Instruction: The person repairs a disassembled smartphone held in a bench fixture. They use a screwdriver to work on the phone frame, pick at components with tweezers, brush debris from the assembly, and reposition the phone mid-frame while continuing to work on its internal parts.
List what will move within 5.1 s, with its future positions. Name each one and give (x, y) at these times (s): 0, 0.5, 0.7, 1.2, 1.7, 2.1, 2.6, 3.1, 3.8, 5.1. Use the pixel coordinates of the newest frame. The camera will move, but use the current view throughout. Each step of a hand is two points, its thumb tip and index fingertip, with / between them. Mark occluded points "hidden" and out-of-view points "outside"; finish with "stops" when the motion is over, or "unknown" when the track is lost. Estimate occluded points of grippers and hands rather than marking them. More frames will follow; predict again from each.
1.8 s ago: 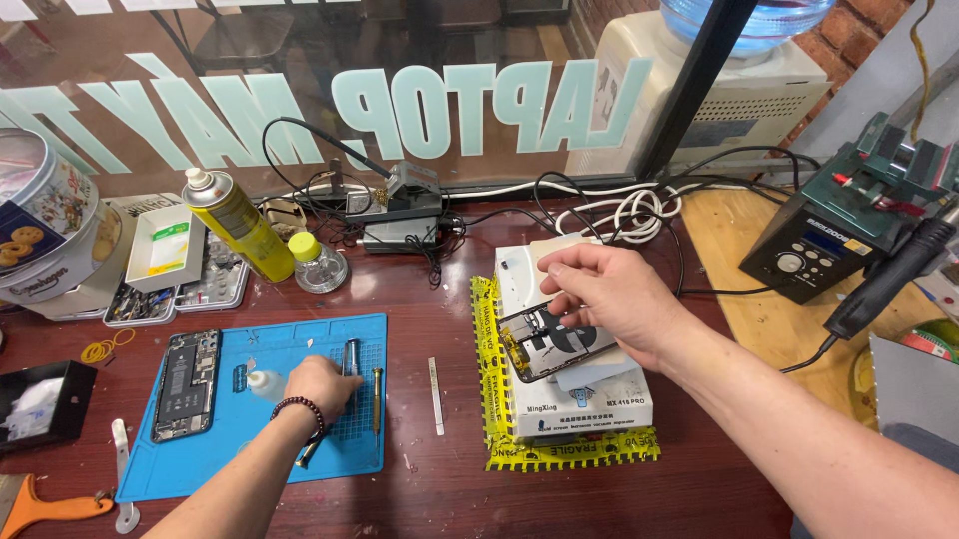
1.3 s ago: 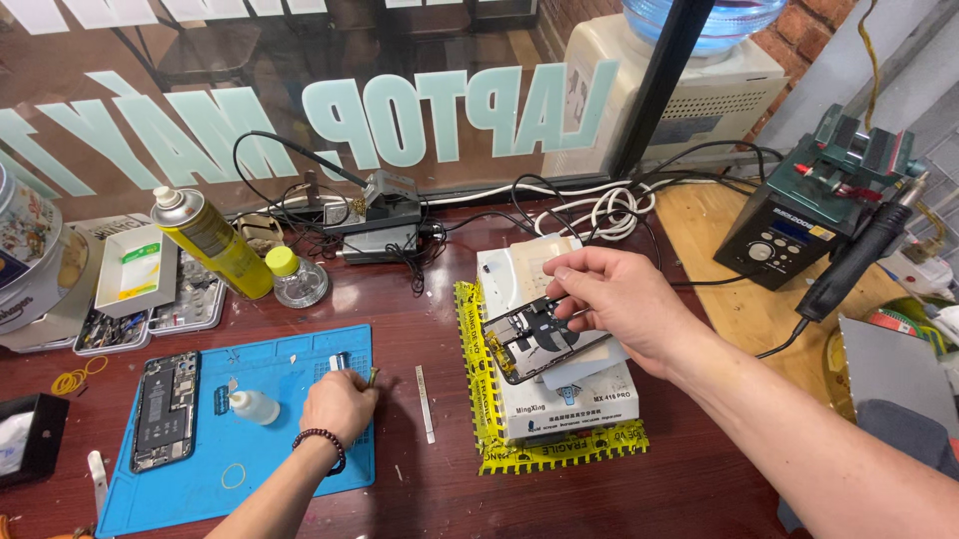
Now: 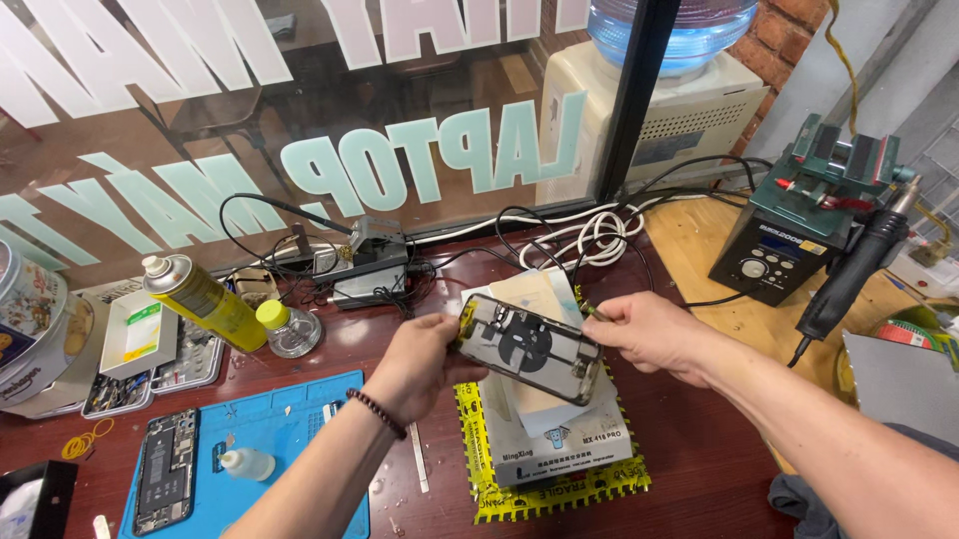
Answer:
smartphone mid-frame housing: (527, 347) (540, 338) (540, 337) (533, 335) (533, 324) (533, 324) (533, 324) (533, 324) (539, 331) (521, 296)
dark brass screwdriver: (595, 313) (615, 341) (606, 344) (594, 320) (563, 295) (424, 391) (339, 426) (348, 424) (366, 421) (366, 421)
gold screwdriver: (301, 506) (301, 506) (301, 506) (301, 506) (301, 506) (313, 472) (291, 431) (443, 334) (608, 322) (581, 298)
left hand: (456, 320)/(474, 328) (498, 271)/(507, 281) (504, 269)/(515, 276) (493, 268)/(503, 276) (372, 360)/(367, 371) (314, 493)/(303, 481) (323, 428)/(324, 428) (415, 317)/(427, 321) (566, 404)/(549, 345) (542, 348)/(535, 329)
right hand: (583, 327)/(604, 342) (592, 348)/(596, 353) (587, 355)/(592, 362) (576, 333)/(580, 341) (557, 298)/(551, 316) (417, 382)/(422, 387) (359, 399)/(364, 406) (481, 333)/(476, 324) (599, 315)/(608, 291) (578, 298)/(589, 277)

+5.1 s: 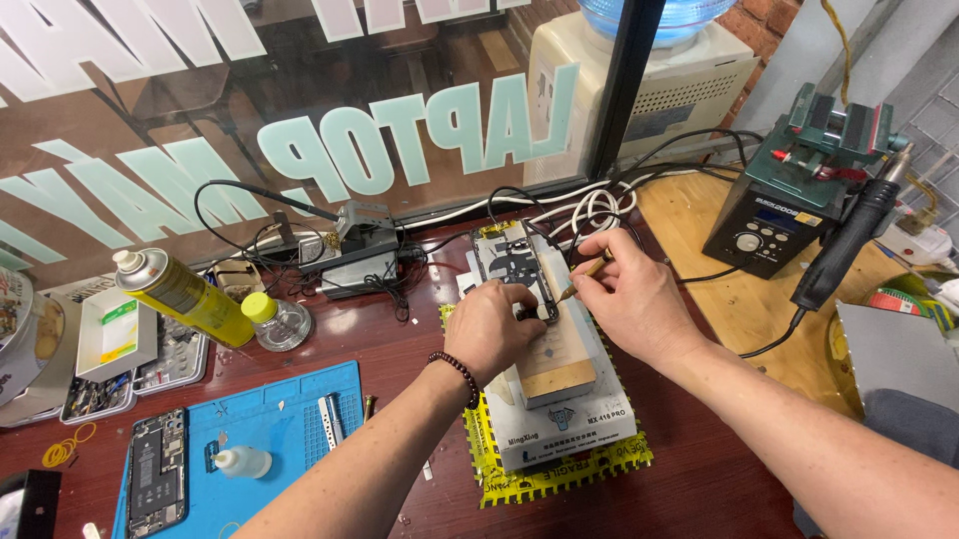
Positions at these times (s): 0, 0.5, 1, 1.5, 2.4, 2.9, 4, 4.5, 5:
smartphone mid-frame housing: (515, 277) (516, 276) (514, 273) (513, 273) (514, 272) (513, 271) (505, 259) stops
gold screwdriver: (584, 275) (578, 279) hidden hidden (551, 271) (547, 257) (345, 414) stops
silver screwdriver: (337, 419) (337, 419) (337, 419) (337, 419) (337, 419) (337, 419) (335, 400) (479, 275) (577, 255)
left hand: (540, 329)/(532, 311) (542, 331)/(535, 309) (538, 328)/(530, 308) (538, 328)/(528, 305) (540, 329)/(536, 306) (536, 306)/(526, 279) (344, 411)/(327, 416) (476, 281)/(476, 292) (539, 307)/(541, 312)
right hand: (576, 277)/(587, 255) (569, 278)/(579, 258) (543, 267)/(532, 256) (542, 260)/(542, 258) (552, 272)/(547, 261) (546, 247)/(544, 239) (500, 316)/(488, 304) (462, 316)/(457, 277) (570, 230)/(562, 245)

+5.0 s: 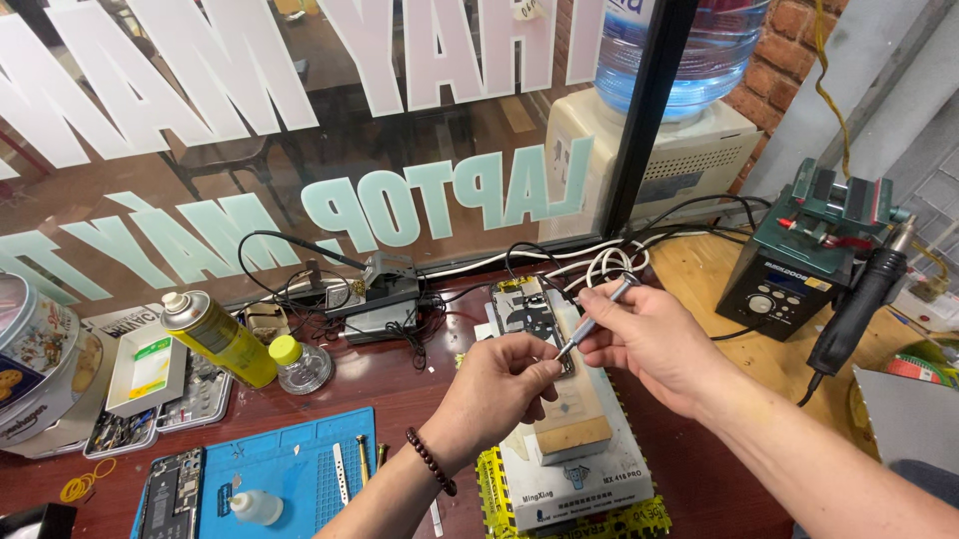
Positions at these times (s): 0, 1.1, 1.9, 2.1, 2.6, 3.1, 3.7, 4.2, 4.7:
silver screwdriver: (593, 319) (610, 326) (591, 331) (590, 332) (580, 328) (558, 337) (556, 336) (552, 336) (608, 327)
left hand: (556, 366)/(558, 371) (544, 387)/(535, 371) (562, 383)/(551, 363) (562, 384)/(553, 362) (562, 386)/(552, 361) (561, 383)/(557, 362) (562, 381)/(559, 361) (561, 380)/(558, 361) (558, 382)/(550, 361)
right hand: (586, 294)/(578, 307) (618, 321)/(609, 296) (594, 329)/(585, 309) (590, 329)/(579, 309) (566, 329)/(571, 306) (568, 324)/(557, 314) (564, 329)/(549, 318) (561, 320)/(541, 312) (599, 319)/(589, 300)

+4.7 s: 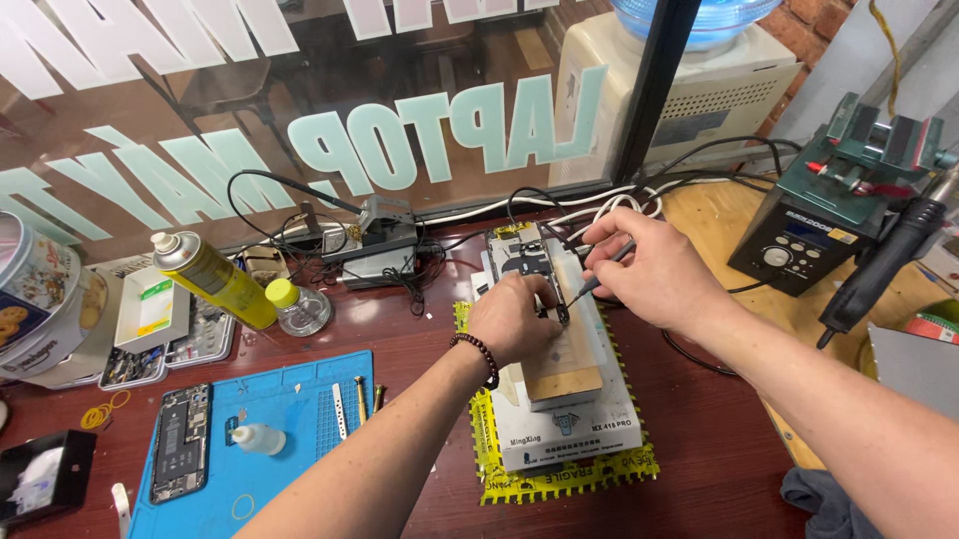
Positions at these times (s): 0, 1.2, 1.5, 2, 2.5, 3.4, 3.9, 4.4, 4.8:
silver screwdriver: (602, 274) (611, 287) (620, 288) (619, 289) (603, 297) (612, 306) (632, 317) (628, 316) hidden
left hand: (554, 331)/(547, 310) (558, 333)/(550, 311) (560, 332)/(552, 310) (554, 338)/(546, 311) (552, 324)/(545, 316) (542, 318)/(545, 314) (556, 339)/(542, 320) (556, 338)/(540, 317) (530, 335)/(520, 306)
right hand: (599, 266)/(589, 247) (607, 280)/(609, 267) (614, 279)/(619, 268) (617, 284)/(621, 270) (602, 292)/(598, 265) (606, 297)/(607, 277) (635, 307)/(640, 295) (630, 309)/(633, 296) (605, 273)/(574, 259)

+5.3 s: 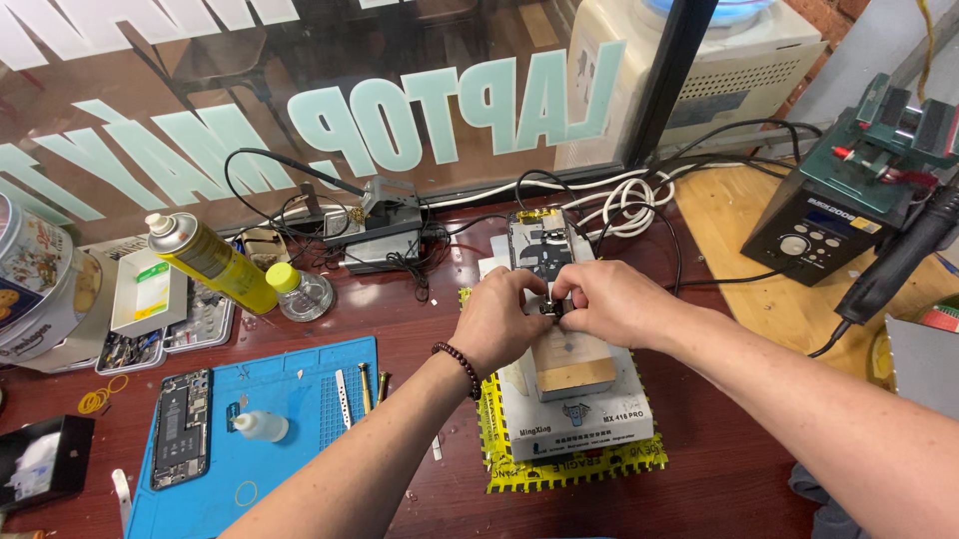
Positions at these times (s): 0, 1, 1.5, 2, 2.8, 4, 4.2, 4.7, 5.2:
smartphone mid-frame housing: (542, 265) (545, 262) (551, 262) (553, 264) (557, 267) (557, 267) (559, 266) (547, 246) (547, 246)
silver screwdriver: hidden hidden hidden hidden hidden hidden hidden (391, 337) (320, 418)
left hand: (547, 322)/(539, 293) (545, 322)/(546, 301) (568, 327)/(561, 297) (568, 327)/(559, 297) (572, 319)/(559, 306) (570, 317)/(560, 301) (561, 317)/(562, 288) (408, 355)/(409, 373) (383, 399)/(370, 404)
right hand: (569, 324)/(564, 297) (565, 315)/(564, 294) (570, 318)/(561, 299) (577, 326)/(564, 300) (581, 329)/(568, 291) (581, 329)/(569, 299) (581, 310)/(570, 267) (454, 280)/(458, 241) (492, 284)/(484, 276)

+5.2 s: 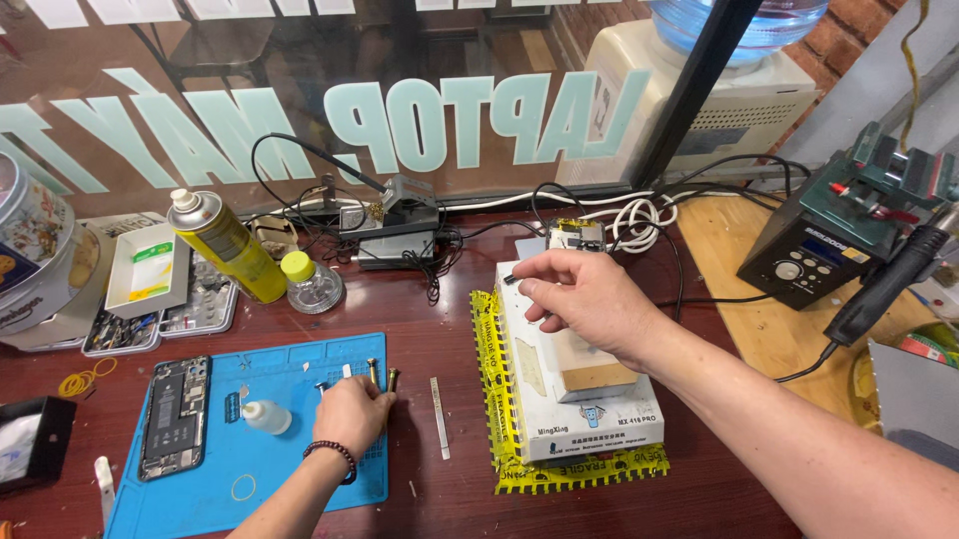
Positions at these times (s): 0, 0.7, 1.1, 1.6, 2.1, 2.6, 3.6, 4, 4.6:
smartphone mid-frame housing: (577, 247) (577, 247) (586, 278) stops
dark brass screwdriver: (391, 383) (551, 273) (685, 285) (657, 294) (646, 291) (629, 302) (437, 362) (391, 376) (405, 400)
gold screwdriver: (373, 373) (373, 373) (373, 373) (373, 373) (373, 373) (373, 373) (373, 373) (373, 373) (479, 275)
left hand: (387, 399)/(372, 403) (535, 307)/(530, 297) (598, 332)/(585, 296) (590, 327)/(581, 311) (584, 334)/(581, 312) (584, 335)/(576, 315) (500, 315)/(489, 315) (405, 397)/(384, 407) (479, 294)/(471, 295)
right hand: (526, 287)/(514, 280) (534, 291)/(528, 282) (670, 282)/(681, 247) (640, 294)/(644, 265) (628, 293)/(629, 276) (619, 287)/(613, 273) (563, 284)/(574, 222) (557, 293)/(544, 283) (591, 272)/(581, 263)

